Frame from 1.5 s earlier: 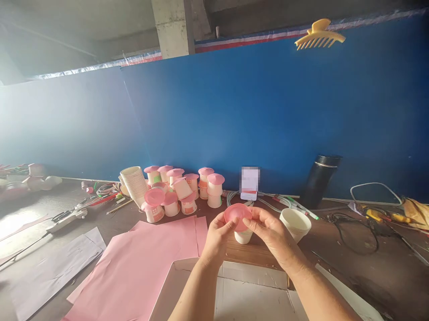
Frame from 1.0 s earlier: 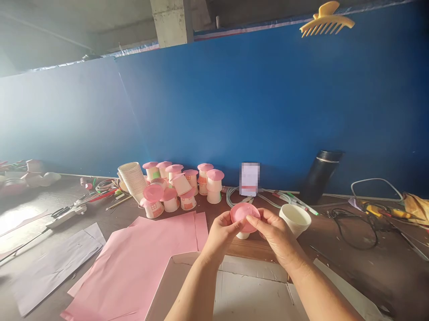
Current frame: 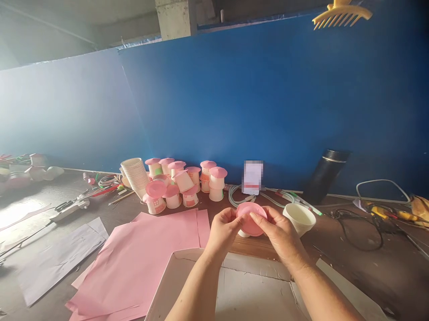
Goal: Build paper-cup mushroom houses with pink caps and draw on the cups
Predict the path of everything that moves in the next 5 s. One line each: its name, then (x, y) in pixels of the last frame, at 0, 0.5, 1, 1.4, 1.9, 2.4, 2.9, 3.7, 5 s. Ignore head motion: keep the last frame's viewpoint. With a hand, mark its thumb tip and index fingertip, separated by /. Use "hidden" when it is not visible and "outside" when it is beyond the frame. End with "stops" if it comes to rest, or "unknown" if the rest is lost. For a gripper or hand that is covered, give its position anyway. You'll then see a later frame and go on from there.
pink paper cap: (251, 218) (252, 217) (252, 211) (254, 210) (249, 209) (247, 215) stops
left hand: (248, 213)/(243, 221) (245, 214)/(241, 217) (234, 213)/(242, 211) (235, 202)/(238, 206) (242, 199)/(236, 212) (240, 205)/(235, 215) stops
right hand: (251, 211)/(249, 214) (253, 210)/(250, 214) (274, 199)/(262, 209) (264, 204)/(261, 209) (260, 203)/(261, 203) (256, 209)/(257, 211) (256, 212)/(256, 213) (257, 210)/(254, 207) (259, 204)/(255, 213)

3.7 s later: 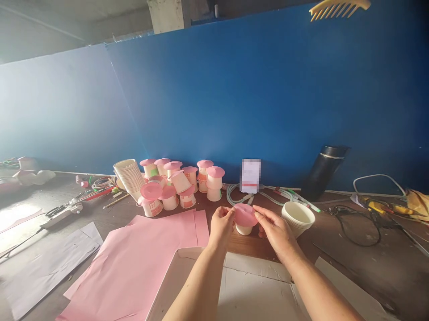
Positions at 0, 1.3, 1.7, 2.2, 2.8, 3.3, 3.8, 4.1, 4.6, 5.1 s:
pink paper cap: (245, 215) (246, 216) (246, 217) (246, 218) (239, 210) (226, 202) (228, 202) (234, 208) (241, 207) (247, 212)
paper cup with green print: (243, 228) (243, 228) (243, 228) (243, 228) (247, 226) (246, 222) (236, 227) (255, 232) stops
left hand: (237, 207)/(232, 214) (239, 208)/(233, 213) (239, 207)/(234, 214) (240, 207)/(234, 214) (230, 203)/(229, 207) (221, 202)/(219, 206) (220, 201)/(221, 207) (225, 205)/(224, 212) (234, 201)/(229, 207) (241, 203)/(234, 213)
right hand: (255, 210)/(252, 206) (257, 203)/(253, 212) (252, 206)/(251, 213) (254, 207)/(253, 214) (251, 215)/(258, 202) (249, 211)/(248, 206) (245, 217)/(246, 220) (260, 215)/(256, 215) (262, 204)/(256, 209) (260, 203)/(251, 210)

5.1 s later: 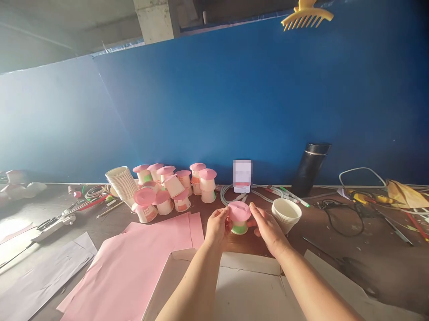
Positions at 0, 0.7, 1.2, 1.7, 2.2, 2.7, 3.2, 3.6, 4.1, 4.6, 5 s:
left hand: (232, 203)/(227, 213) (235, 206)/(229, 214) (238, 209)/(233, 214) (237, 209)/(233, 214) (236, 208)/(232, 214) (230, 208)/(229, 203) (235, 211)/(235, 209) (238, 210)/(237, 212) (239, 208)/(237, 213) (237, 207)/(238, 213) (236, 206)/(239, 214)
right hand: (250, 202)/(243, 209) (245, 210)/(244, 213) (244, 211)/(244, 212) (244, 212)/(246, 209) (246, 210)/(246, 210) (251, 207)/(252, 207) (248, 209)/(248, 208) (247, 210)/(244, 210) (248, 209)/(246, 212) stops

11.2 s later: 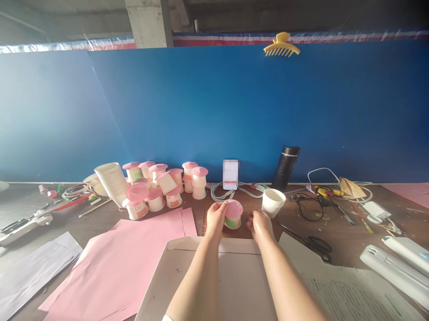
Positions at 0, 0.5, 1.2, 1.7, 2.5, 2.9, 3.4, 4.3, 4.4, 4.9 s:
pink paper cap: (233, 209) (234, 208) (234, 209) (235, 209) (235, 209) (235, 209) (236, 209) (235, 210) (235, 210) (252, 226)
white paper cup stack: (272, 202) (269, 204) (269, 204) (269, 204) (291, 205) (299, 206) stops
left hand: (230, 199)/(226, 207) (229, 200)/(228, 206) (230, 199)/(229, 206) (230, 198)/(229, 207) (231, 199)/(229, 208) (231, 199)/(229, 208) (230, 198)/(230, 208) (224, 195)/(226, 210) (225, 196)/(226, 210) (218, 196)/(223, 202)
right hand: (250, 211)/(253, 208) (246, 208)/(245, 206) (264, 185)/(263, 184) (248, 195)/(246, 195) unknown

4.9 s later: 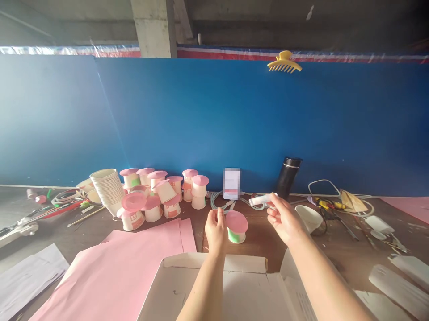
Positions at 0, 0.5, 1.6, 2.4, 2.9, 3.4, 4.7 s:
paper cup with green print: (236, 235) (239, 225) (237, 221) (238, 220) (233, 221) (229, 221) (237, 228)
small white glue tube: (261, 200) (262, 214) (260, 219) (259, 218) (261, 219) (263, 218) (265, 219)
left hand: (220, 207)/(224, 213) (244, 223)/(243, 212) (248, 221)/(246, 233) (250, 221)/(243, 218) (247, 220)/(246, 228) (250, 226)/(251, 222) (215, 225)/(213, 225)
right hand: (268, 195)/(268, 197) (272, 210)/(269, 213) (260, 217)/(256, 215) (258, 218)/(254, 213) (255, 221)/(251, 218) (258, 219)/(253, 216) (256, 216)/(254, 222)

